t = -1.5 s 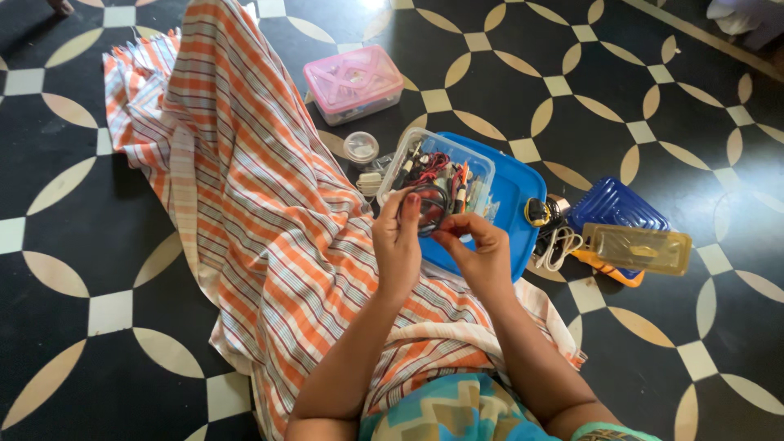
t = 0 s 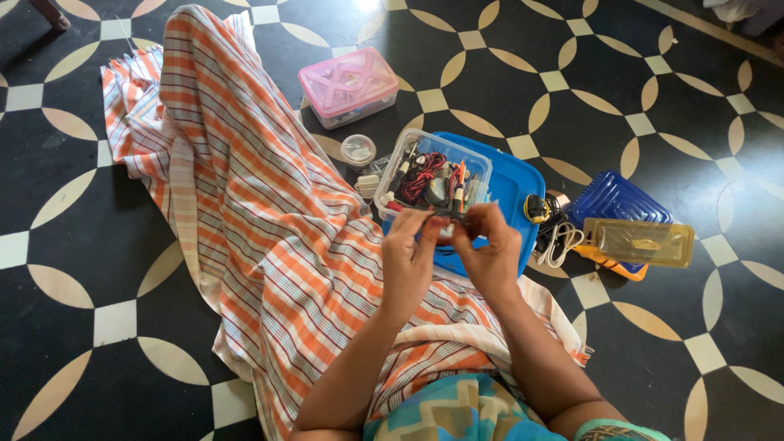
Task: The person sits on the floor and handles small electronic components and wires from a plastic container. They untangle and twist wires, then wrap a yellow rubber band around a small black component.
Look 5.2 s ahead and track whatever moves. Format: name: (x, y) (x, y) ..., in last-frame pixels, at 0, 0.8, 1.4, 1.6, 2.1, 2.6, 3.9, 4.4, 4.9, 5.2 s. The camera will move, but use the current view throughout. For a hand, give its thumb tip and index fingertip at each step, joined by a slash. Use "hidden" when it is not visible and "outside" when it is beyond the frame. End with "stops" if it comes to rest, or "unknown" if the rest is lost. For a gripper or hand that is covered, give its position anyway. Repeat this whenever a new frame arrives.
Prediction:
coiled black cable: (443, 225) (449, 228) (456, 237) (457, 237) (463, 238) (454, 235) (457, 257) (454, 243) (457, 249) (451, 259)
left hand: (441, 221)/(448, 218) (437, 226)/(449, 218) (460, 249)/(460, 230) (455, 242)/(454, 229) (442, 241)/(446, 233) (440, 236)/(441, 226) (442, 234)/(455, 238) (431, 245)/(440, 232) (431, 249)/(442, 236) (426, 242)/(435, 231)
right hand: (459, 224)/(469, 216) (461, 248)/(456, 236) (479, 228)/(479, 206) (477, 227)/(492, 206) (494, 223)/(466, 224) (477, 238)/(459, 228) (469, 239)/(464, 238) (486, 239)/(471, 236) (475, 266)/(463, 244) (461, 251)/(455, 238)

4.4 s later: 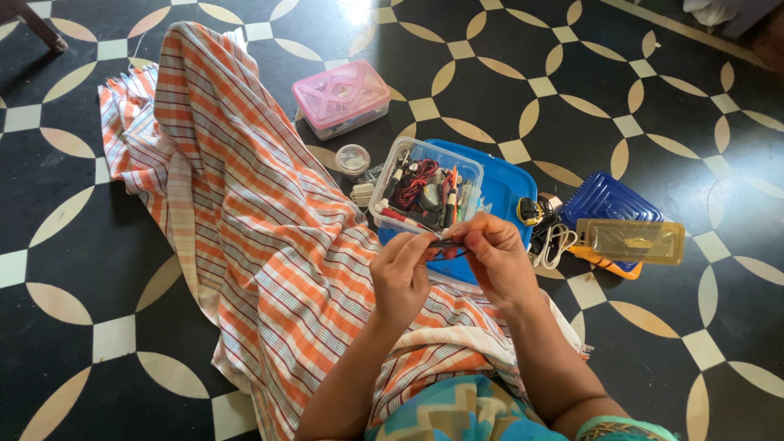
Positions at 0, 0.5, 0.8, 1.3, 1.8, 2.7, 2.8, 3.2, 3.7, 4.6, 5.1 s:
coiled black cable: (445, 244) (448, 249) (443, 259) (436, 219) (438, 209) (445, 216) (450, 218) (442, 222) (445, 226) (439, 239) (447, 249)
left hand: (422, 247)/(430, 234) (422, 251)/(432, 237) (417, 244)/(425, 232) (411, 221)/(424, 209) (409, 225)/(408, 201) (423, 234)/(426, 233) (430, 236)/(431, 235) (422, 239)/(429, 229) (427, 242)/(435, 223) (422, 242)/(425, 229) (433, 243)/(436, 236)
right hand: (476, 238)/(461, 236) (467, 266)/(454, 245) (453, 252)/(447, 239) (462, 216)/(459, 212) (470, 215)/(460, 218) (476, 217)/(468, 213) (479, 217)/(474, 213) (477, 215)/(462, 216) (476, 213)/(460, 219) (475, 217)/(453, 220) (445, 247)/(449, 221)

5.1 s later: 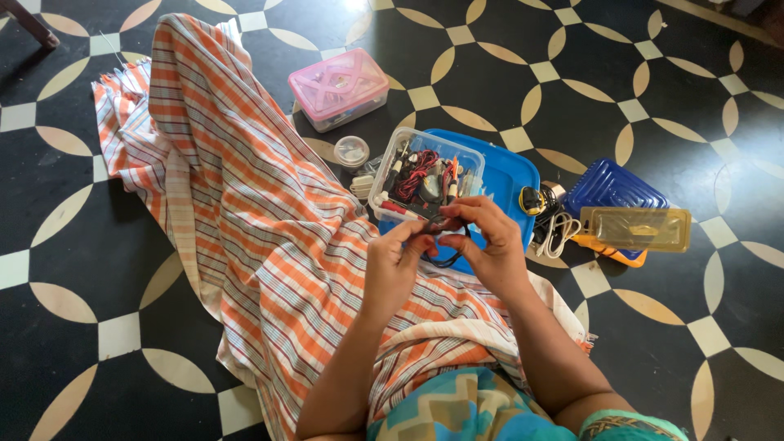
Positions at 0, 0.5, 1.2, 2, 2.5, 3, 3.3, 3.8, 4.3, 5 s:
coiled black cable: (445, 241) (446, 234) (445, 253) (435, 226) (446, 249) (457, 243) (455, 251) (400, 218) (408, 176) (409, 183)
left hand: (430, 236)/(434, 228) (428, 230)/(427, 211) (416, 251)/(430, 225) (425, 230)/(415, 209) (428, 244)/(435, 210) (430, 226)/(435, 210) (445, 245)/(453, 240) (401, 216)/(403, 213) (417, 187)/(412, 174) (415, 213)/(403, 193)
right hand: (442, 240)/(446, 213) (465, 214)/(469, 207) (468, 217)/(449, 231) (457, 227)/(456, 214) (458, 231)/(451, 219) (471, 228)/(469, 213) (464, 241)/(459, 235) (471, 223)/(485, 192) (574, 187)/(578, 175) (512, 205)/(526, 185)

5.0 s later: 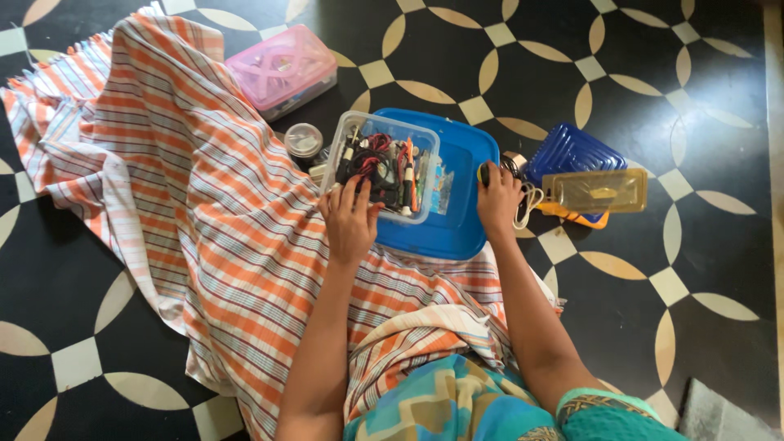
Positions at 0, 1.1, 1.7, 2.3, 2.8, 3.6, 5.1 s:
black socket with yellow wire: (489, 175) (418, 201) (398, 221) (429, 209) (433, 215) (425, 226) (440, 198)
left hand: (381, 200)/(367, 181) (406, 224)/(398, 194) (381, 209)/(376, 188) (368, 211)/(369, 205) (340, 222)/(333, 214) (263, 264)/(233, 236) (185, 271)/(149, 270)
right hand: (480, 182)/(491, 160) (442, 212)/(408, 199) (429, 216)/(409, 198) (442, 201)/(425, 198) (466, 193)/(447, 202) (437, 224)/(440, 212) (471, 196)/(468, 196)

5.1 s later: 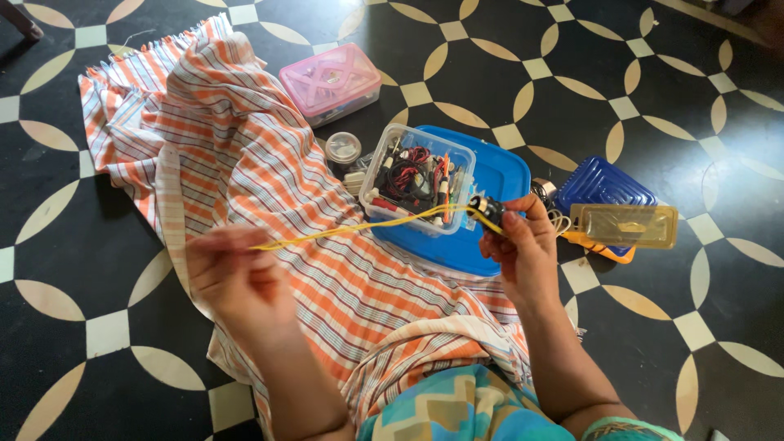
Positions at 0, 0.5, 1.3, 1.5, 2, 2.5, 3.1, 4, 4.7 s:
black socket with yellow wire: (488, 211) (478, 219) (465, 240) (462, 239) (454, 239) (449, 240) (444, 239) (464, 237) (467, 239)
left hand: (243, 254)/(213, 248) (250, 274)/(261, 271) (428, 243)/(439, 225) (433, 246)/(439, 230) (425, 243)/(427, 223) (421, 241)/(417, 234) (428, 249)/(423, 242) (453, 265)/(451, 225) (464, 272)/(448, 231)
right hand: (513, 213)/(509, 213) (502, 208)/(484, 213) (491, 218)/(460, 230) (478, 220)/(458, 236) (481, 223)/(451, 249) (462, 249)/(437, 242) (463, 246)/(439, 248) (465, 248)/(454, 216) (483, 226)/(475, 212)

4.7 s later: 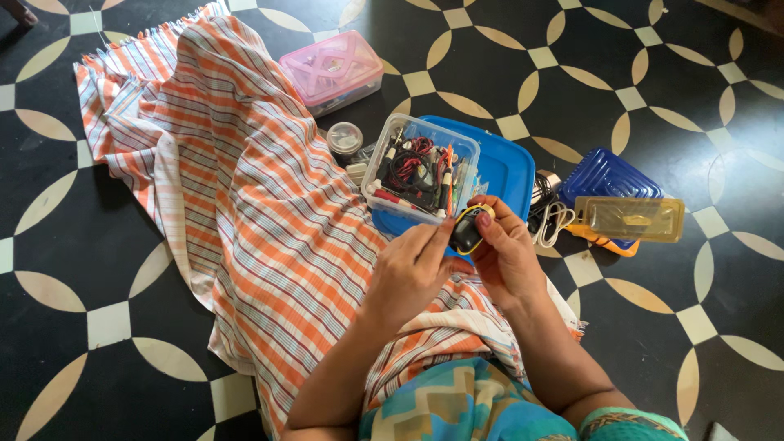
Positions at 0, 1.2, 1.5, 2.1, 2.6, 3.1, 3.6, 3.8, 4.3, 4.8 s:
black socket with yellow wire: (469, 229) (481, 213) (479, 210) (459, 223) (476, 209) (452, 227) (435, 246) (431, 246) (420, 253) (427, 254)
left hand: (466, 262)/(450, 221) (449, 246)/(447, 237) (447, 249)/(444, 236) (447, 255)/(445, 245) (455, 274)/(457, 266) (439, 252)/(438, 243) (420, 248)/(419, 240) (419, 243)/(416, 237) (412, 231)/(404, 226) (407, 229)/(411, 228)
right hand: (485, 215)/(477, 202) (486, 218)/(497, 187) (480, 215)/(494, 181) (461, 230)/(459, 194) (501, 198)/(479, 184) (459, 229)/(452, 199) (439, 254)/(435, 214) (436, 258)/(426, 221) (432, 265)/(420, 233) (444, 264)/(430, 232)

